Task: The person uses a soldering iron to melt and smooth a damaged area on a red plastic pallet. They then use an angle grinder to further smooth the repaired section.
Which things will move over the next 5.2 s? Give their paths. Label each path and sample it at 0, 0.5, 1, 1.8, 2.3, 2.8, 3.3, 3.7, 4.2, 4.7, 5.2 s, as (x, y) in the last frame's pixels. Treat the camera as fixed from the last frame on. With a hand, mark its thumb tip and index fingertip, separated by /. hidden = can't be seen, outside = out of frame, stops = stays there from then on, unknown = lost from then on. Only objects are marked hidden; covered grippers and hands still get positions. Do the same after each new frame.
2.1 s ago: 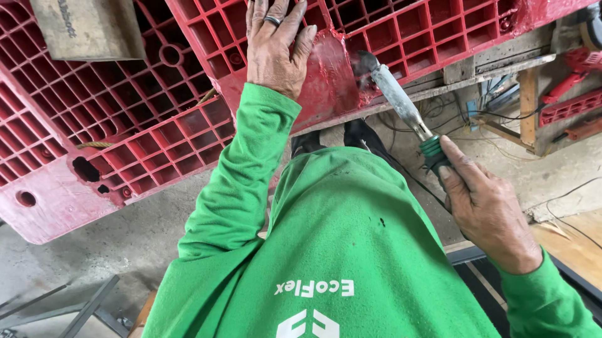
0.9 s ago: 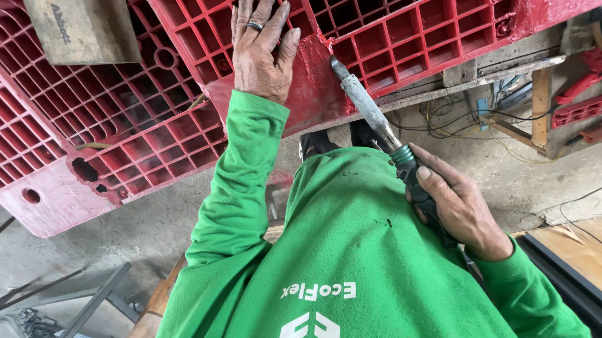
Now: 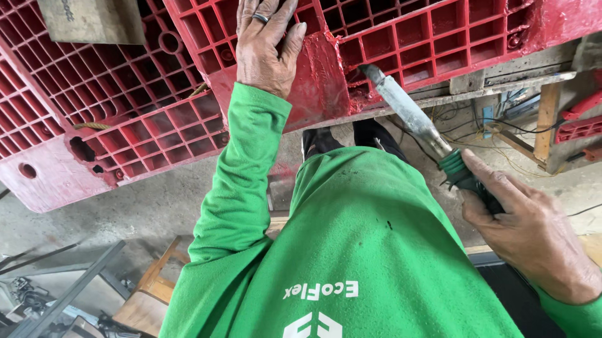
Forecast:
soldering iron with green handle: (439, 146) (432, 124) (444, 129) (424, 143) (442, 150) (420, 141) (418, 147) (408, 161) (392, 176) (417, 141) (435, 76)
left hand: (304, 24)/outside (304, 24)/outside (307, 26)/outside (305, 26)/outside (304, 27)/outside (305, 27)/(290, 0) (306, 28)/outside (304, 27)/outside (298, 22)/(292, 4) (271, 48)/(264, 23) (271, 74)/(263, 57)
right hand: (464, 202)/(466, 153) (474, 189)/(447, 146) (469, 187)/(475, 136) (457, 206)/(442, 154) (482, 216)/(458, 166) (464, 211)/(442, 160) (457, 221)/(445, 169) (431, 218)/(433, 176) (412, 232)/(417, 188) (443, 190)/(440, 139) (484, 121)/(462, 68)

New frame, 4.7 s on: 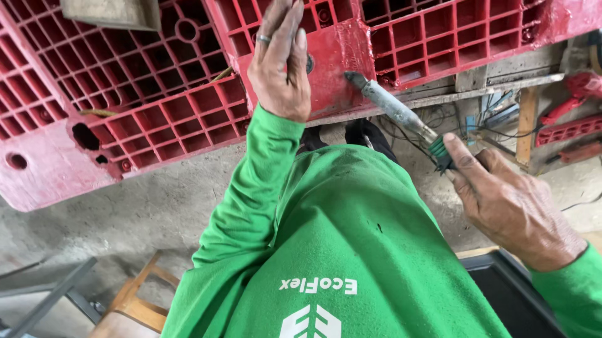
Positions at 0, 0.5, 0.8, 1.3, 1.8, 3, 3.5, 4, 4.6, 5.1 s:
soldering iron with green handle: (428, 137) (447, 77) (461, 71) (488, 47) (470, 40) (475, 39) (475, 47) (492, 93) (493, 55) (494, 60)
left hand: (300, 33)/(298, 7) (291, 64)/(286, 46) (291, 61)/(286, 46) (299, 59)/(292, 45) (300, 59)/(291, 45) (302, 58)/(293, 42) (316, 40)/(312, 20) (337, 41)/(334, 20) (346, 41)/(342, 21) (347, 42)/(343, 23)
right hand: (452, 184)/(451, 135) (491, 120)/(472, 70) (516, 108)/(493, 66) (548, 84)/(520, 49) (530, 73)/(499, 31) (531, 72)/(503, 27) (505, 94)/(505, 34) (526, 139)/(516, 82) (523, 102)/(522, 43) (527, 105)/(521, 54)

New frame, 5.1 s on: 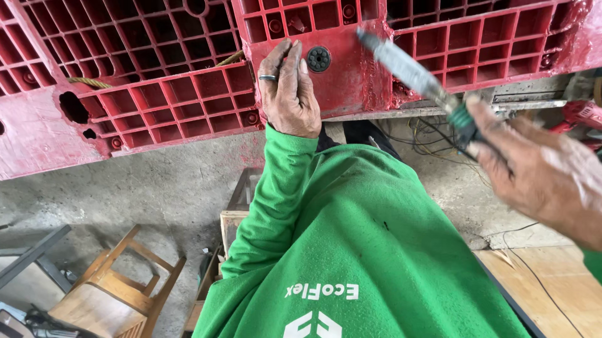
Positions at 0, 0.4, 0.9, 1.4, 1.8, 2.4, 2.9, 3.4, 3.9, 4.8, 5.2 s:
soldering iron with green handle: (446, 101) (445, 112) (442, 102) (425, 125) (421, 123) (415, 112) (428, 140) (450, 143) (450, 136) (441, 138) (423, 140)
left hand: (302, 62)/(297, 43) (318, 101)/(315, 89) (512, 306)/(510, 271) (458, 152)/(481, 160) (450, 145)/(473, 151) (445, 135)/(463, 139) (449, 174)/(450, 183) (482, 22)/outside (535, 15)/outside (553, 13)/outside (552, 16)/outside
right hand: (470, 151)/(471, 100) (474, 160)/(471, 103) (482, 146)/(469, 95) (480, 171)/(447, 120) (475, 168)/(449, 119) (464, 158)/(437, 108) (457, 182)/(451, 136) (433, 174)/(464, 155) (429, 160)/(466, 145) (415, 165)/(451, 150) (406, 171)/(422, 146)

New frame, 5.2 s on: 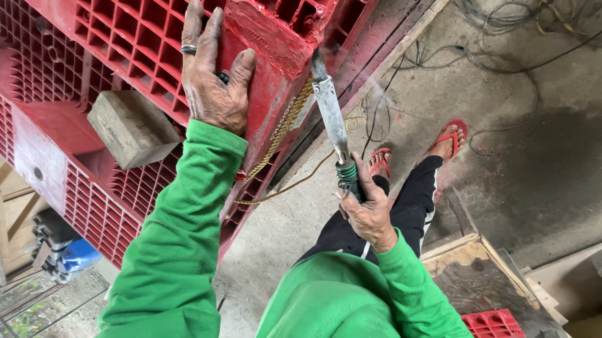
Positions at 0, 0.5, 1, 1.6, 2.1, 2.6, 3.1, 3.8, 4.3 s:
soldering iron with green handle: (343, 155) (346, 153) (345, 150) (353, 143) (349, 143) (359, 150) (357, 148) (357, 139) (352, 145)
left hand: (257, 52)/(218, 13) (264, 54)/(226, 14) (264, 53)/(225, 12) (258, 51)/(223, 11) (254, 46)/(216, 4) (250, 42)/(214, 4) (237, 45)/(197, 11) (240, 52)/(212, 32) (237, 52)/(213, 36)
right hand: (340, 195)/(355, 156) (337, 190)/(360, 154) (347, 190)/(350, 153) (355, 185)/(360, 145) (350, 185)/(359, 144) (355, 188)/(370, 149) (366, 188)/(373, 146) (366, 187)/(374, 134) (357, 191)/(368, 135)

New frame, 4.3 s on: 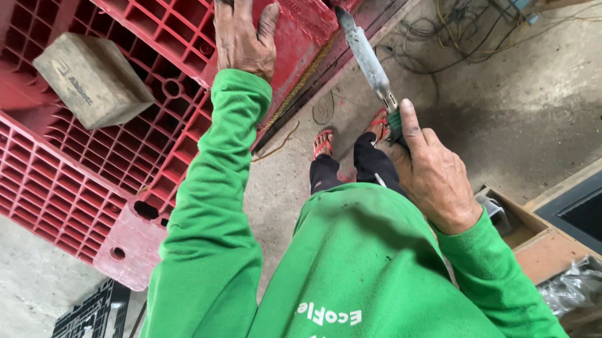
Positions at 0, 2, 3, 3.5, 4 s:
soldering iron with green handle: (390, 103) (391, 67) (421, 91) (433, 78) (399, 110)
right hand: (388, 149)/(409, 94) (402, 119)/(409, 61) (430, 139)/(440, 89) (444, 124)/(448, 73) (406, 150)/(415, 106)

